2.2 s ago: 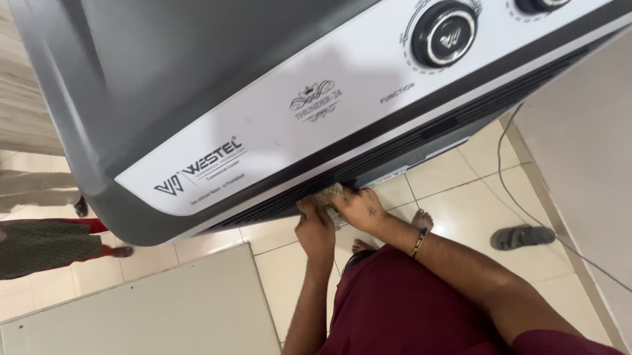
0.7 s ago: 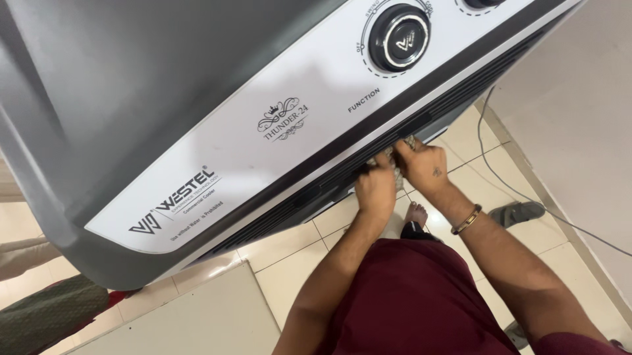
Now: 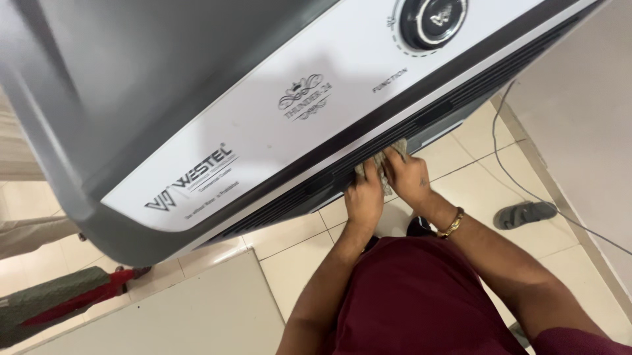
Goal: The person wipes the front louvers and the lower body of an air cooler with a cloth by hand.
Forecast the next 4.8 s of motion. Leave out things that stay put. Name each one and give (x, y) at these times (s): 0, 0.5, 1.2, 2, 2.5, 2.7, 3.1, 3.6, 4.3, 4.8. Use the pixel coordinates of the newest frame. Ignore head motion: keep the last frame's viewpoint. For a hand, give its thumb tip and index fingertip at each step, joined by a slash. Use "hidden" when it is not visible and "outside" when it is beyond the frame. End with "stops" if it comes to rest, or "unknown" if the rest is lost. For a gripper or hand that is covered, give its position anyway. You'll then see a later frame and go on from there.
beige checked cloth: (383, 161) (359, 180) (322, 198) (355, 181) (331, 204) (347, 194) (355, 192) (333, 204) (382, 167) (399, 158)
left hand: (372, 170)/(364, 153) (350, 193)/(354, 178) (315, 200)/(309, 195) (345, 180)/(340, 177) (322, 201)/(314, 197) (339, 191)/(330, 186) (345, 184)/(340, 184) (322, 198)/(317, 196) (375, 175)/(375, 160) (391, 160)/(389, 157)
right hand: (385, 162)/(385, 147) (363, 184)/(366, 173) (326, 196)/(325, 186) (355, 178)/(355, 170) (332, 198)/(326, 183) (348, 188)/(345, 175) (355, 185)/(358, 180) (341, 199)/(327, 181) (387, 172)/(383, 159) (400, 156)/(399, 149)

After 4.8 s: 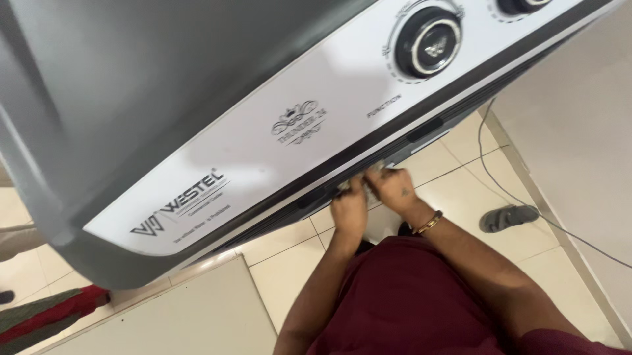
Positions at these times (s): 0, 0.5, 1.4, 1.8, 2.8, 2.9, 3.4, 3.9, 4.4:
beige checked cloth: (365, 180) (393, 163) (364, 177) (354, 183) (358, 188) (357, 188) (353, 181) (338, 185) (354, 179)
left hand: (358, 183)/(355, 180) (381, 173)/(377, 154) (359, 189)/(350, 175) (339, 188)/(332, 179) (343, 190)/(342, 179) (342, 189)/(337, 177) (345, 189)/(335, 178) (325, 194)/(318, 182) (336, 183)/(333, 183)
right hand: (367, 178)/(367, 172) (393, 165)/(399, 160) (366, 175)/(367, 163) (353, 180)/(364, 166) (365, 169)/(367, 164) (363, 174)/(365, 165) (356, 186)/(356, 172) (341, 181)/(341, 173) (360, 176)/(357, 168)

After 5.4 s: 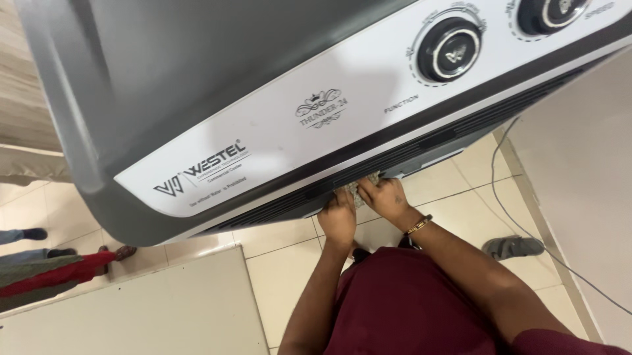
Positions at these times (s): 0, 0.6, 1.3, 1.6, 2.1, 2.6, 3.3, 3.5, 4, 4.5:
beige checked cloth: (355, 189) (387, 175) (367, 183) (370, 184) (378, 184) (388, 171) (372, 170) (373, 172) (380, 176) (365, 186)
left hand: (344, 189)/(341, 189) (372, 179)/(367, 177) (351, 183)/(347, 188) (359, 184)/(352, 183) (363, 189)/(356, 179) (382, 185)/(386, 165) (366, 185)/(373, 173) (364, 188)/(368, 175) (363, 195)/(366, 172) (351, 203)/(355, 178)
right hand: (360, 187)/(361, 180) (388, 176)/(390, 165) (369, 183)/(368, 174) (372, 183)/(373, 174) (374, 187)/(377, 176) (384, 177)/(386, 164) (361, 177)/(379, 160) (361, 180)/(378, 164) (374, 173)/(382, 161) (366, 189)/(367, 169)

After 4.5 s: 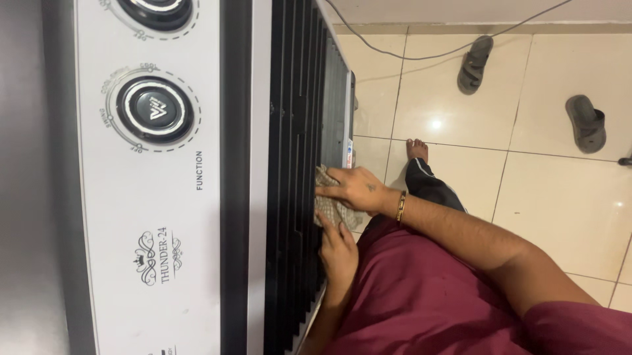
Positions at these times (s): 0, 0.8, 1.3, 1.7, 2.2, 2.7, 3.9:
beige checked cloth: (333, 199) (337, 193) (334, 200) (323, 178) (328, 172) (336, 187) (338, 92)
left hand: (343, 223)/(318, 207) (349, 219)/(320, 201) (348, 221)/(321, 205) (339, 202)/(310, 187) (346, 199)/(317, 182) (351, 213)/(325, 195) (361, 126)/(337, 108)
right hand: (337, 198)/(315, 189) (337, 194)/(321, 184) (337, 196)/(320, 189) (323, 178)/(309, 171) (332, 174)/(318, 167) (339, 191)/(320, 180) (339, 94)/(337, 83)

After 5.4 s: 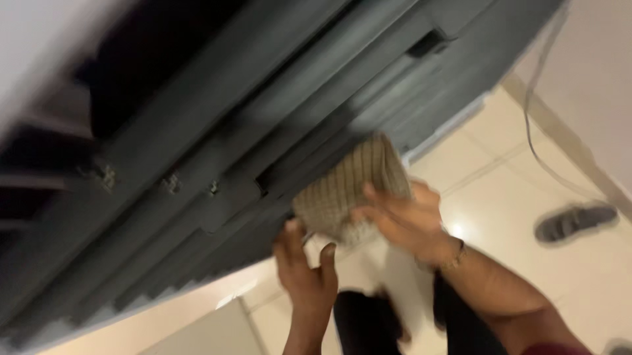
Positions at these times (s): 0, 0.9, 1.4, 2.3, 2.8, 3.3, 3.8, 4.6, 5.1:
beige checked cloth: (348, 189) (383, 216) (402, 201) (493, 215) (460, 224) (350, 287) (339, 285) (333, 273) (310, 286)
left hand: (332, 246)/(307, 228) (381, 276)/(351, 277) (322, 277)/(314, 281) (312, 265)/(314, 264) (332, 297)/(330, 315) (360, 307)/(317, 322) (324, 296)/(324, 298) (328, 287)/(310, 280) (302, 300)/(285, 295)
right hand: (354, 210)/(364, 185) (379, 208)/(387, 211) (398, 192)/(402, 200) (441, 194)/(463, 184) (437, 224)/(456, 213) (354, 272)/(352, 279) (350, 269)/(347, 276) (336, 268)/(341, 275) (333, 276)/(322, 281)

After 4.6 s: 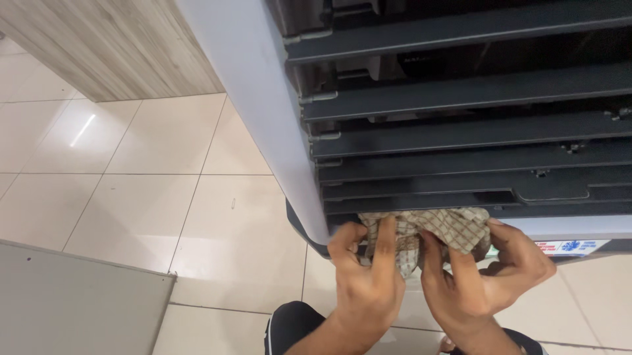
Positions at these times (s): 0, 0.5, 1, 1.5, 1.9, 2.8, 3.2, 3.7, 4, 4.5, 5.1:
beige checked cloth: (425, 235) (375, 231) (397, 236) (443, 261) (442, 248) (385, 238) (406, 236) (376, 233) (379, 240) (399, 240) (411, 243)
left hand: (389, 259)/(388, 219) (347, 248)/(344, 211) (369, 236)/(356, 212) (403, 274)/(399, 234) (410, 257)/(398, 226) (365, 248)/(366, 227) (409, 245)/(394, 204) (391, 242)/(371, 216) (382, 240)/(371, 210) (387, 249)/(387, 210) (391, 245)/(404, 207)
right hand: (427, 233)/(444, 240) (407, 248)/(398, 238) (448, 241)/(446, 225) (465, 271)/(522, 271) (486, 245)/(498, 266) (397, 241)/(417, 218) (427, 236)/(441, 206) (410, 243)/(404, 212) (414, 237)/(406, 205) (427, 232)/(419, 208) (437, 240)/(436, 213)

